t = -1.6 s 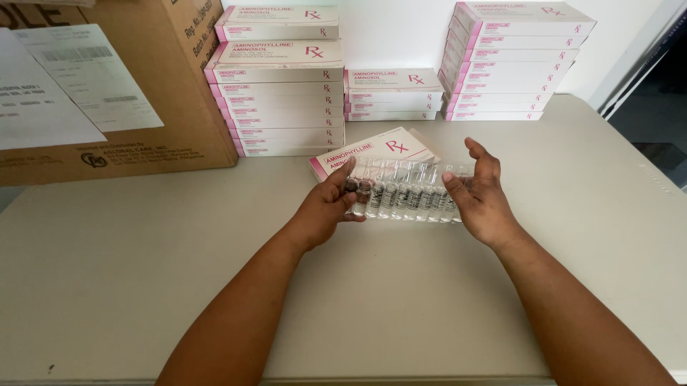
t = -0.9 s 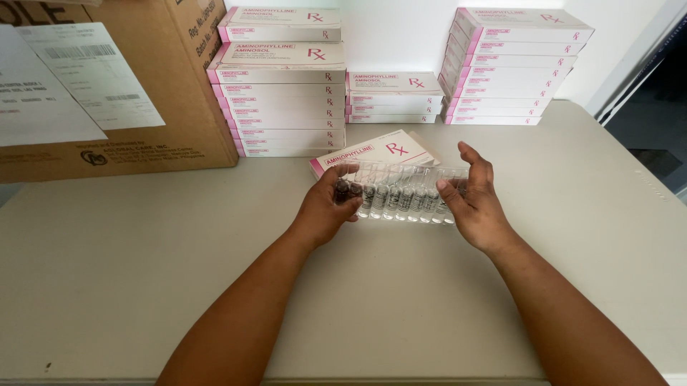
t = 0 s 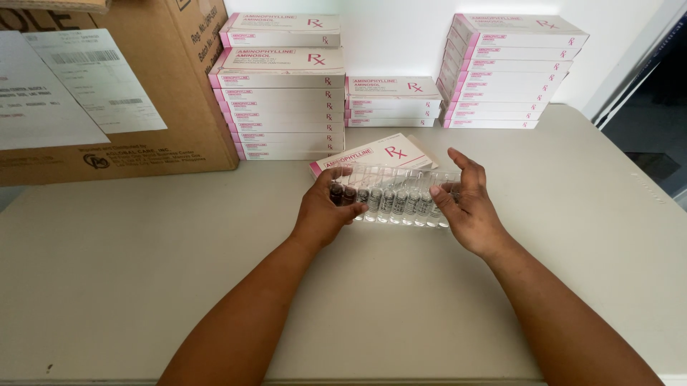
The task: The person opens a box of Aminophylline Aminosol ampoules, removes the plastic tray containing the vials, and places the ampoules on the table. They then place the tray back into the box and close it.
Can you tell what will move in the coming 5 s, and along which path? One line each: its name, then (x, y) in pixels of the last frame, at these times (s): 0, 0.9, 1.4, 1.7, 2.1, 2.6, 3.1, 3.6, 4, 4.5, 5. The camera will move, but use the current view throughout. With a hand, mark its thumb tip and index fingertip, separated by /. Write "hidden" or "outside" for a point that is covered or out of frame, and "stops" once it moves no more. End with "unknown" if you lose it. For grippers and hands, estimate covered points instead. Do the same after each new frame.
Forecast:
clear plastic tray of glass ampoules: (397, 196) (395, 195) (393, 196) (393, 195) (387, 192) (381, 188) (380, 188) stops
white and pink Aminophylline box: (374, 162) (374, 162) (374, 162) (374, 162) (379, 166) (380, 172) stops
left hand: (365, 209)/(350, 173) (362, 210)/(347, 174) (362, 212)/(348, 176) (360, 211)/(347, 175) (356, 208)/(342, 173) (349, 204)/(336, 172) (351, 203)/(330, 171) (348, 199)/(331, 173) stops
right hand: (435, 186)/(453, 151) (399, 233)/(385, 198) (388, 242)/(374, 201) (387, 245)/(369, 207) (395, 242)/(380, 204) (400, 238)/(389, 198) (396, 241)/(389, 197) (404, 233)/(396, 193) (412, 226)/(406, 186) (419, 205)/(443, 155) (417, 207)/(434, 181)

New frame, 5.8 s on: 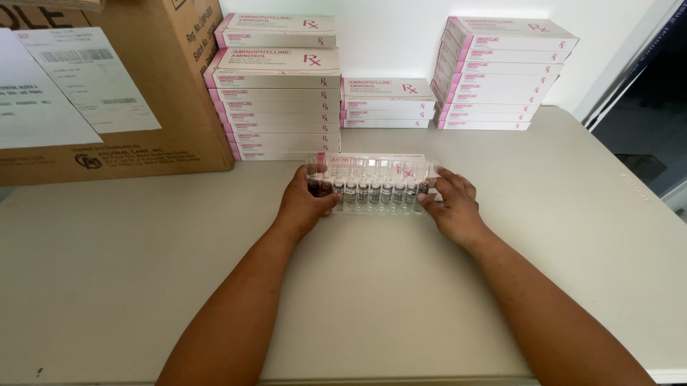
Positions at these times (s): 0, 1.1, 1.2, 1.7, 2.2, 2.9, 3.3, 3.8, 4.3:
right hand: (421, 199)/(426, 186) (436, 184)/(428, 170) (436, 184)/(429, 181) (436, 186)/(426, 177) (443, 176)/(429, 180) (441, 177)/(427, 188) stops

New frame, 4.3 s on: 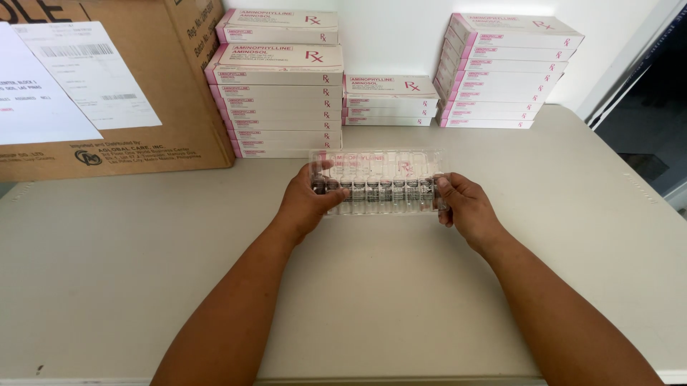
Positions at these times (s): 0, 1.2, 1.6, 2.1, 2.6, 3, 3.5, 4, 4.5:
clear plastic tray of glass ampoules: (376, 182) (384, 183) (385, 184) (386, 185) (386, 182) (439, 163) (474, 186) (476, 194) (481, 212)
white and pink Aminophylline box: (376, 173) (376, 173) (376, 173) (376, 173) (376, 173) (371, 174) (354, 191) stops
left hand: (347, 194)/(331, 166) (340, 204)/(337, 163) (330, 210)/(341, 165) (333, 211)/(342, 167) (333, 208)/(341, 164) (354, 206)/(346, 174) (328, 198)/(315, 177) stops
right hand: (441, 177)/(426, 186) (447, 175)/(432, 184) (449, 174)/(433, 181) (450, 172)/(435, 179) (448, 171)/(435, 183) (504, 146)/(486, 152) (531, 166)/(526, 171) (525, 173)/(526, 182) (525, 180)/(523, 188)

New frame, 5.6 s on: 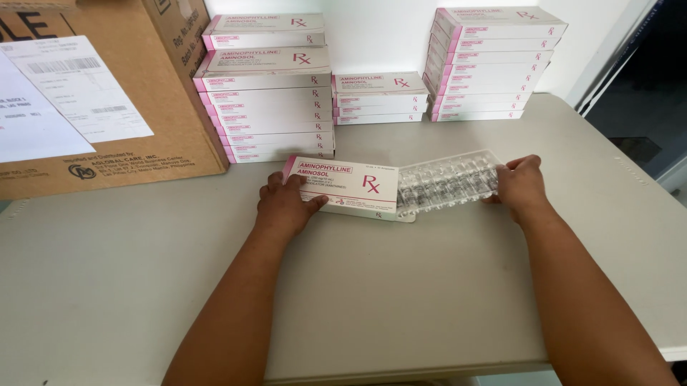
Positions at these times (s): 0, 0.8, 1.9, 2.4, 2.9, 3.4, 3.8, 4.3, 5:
clear plastic tray of glass ampoules: (447, 182) (425, 187) hidden hidden hidden hidden hidden hidden hidden
white and pink Aminophylline box: (342, 188) (354, 187) (363, 171) (360, 162) (365, 168) (366, 176) stops
left hand: (325, 201)/(300, 182) (330, 202)/(309, 184) (316, 184)/(307, 163) (299, 167)/(299, 162) (304, 171)/(304, 159) (303, 180)/(305, 158) stops
right hand: (499, 167)/(512, 166) (441, 182)/(444, 187) (431, 189)/(429, 176) (429, 187)/(427, 165) (444, 178)/(430, 160) (433, 179)/(426, 165) (434, 180)/(425, 178) (432, 181)/(425, 175) (432, 180)/(440, 180)

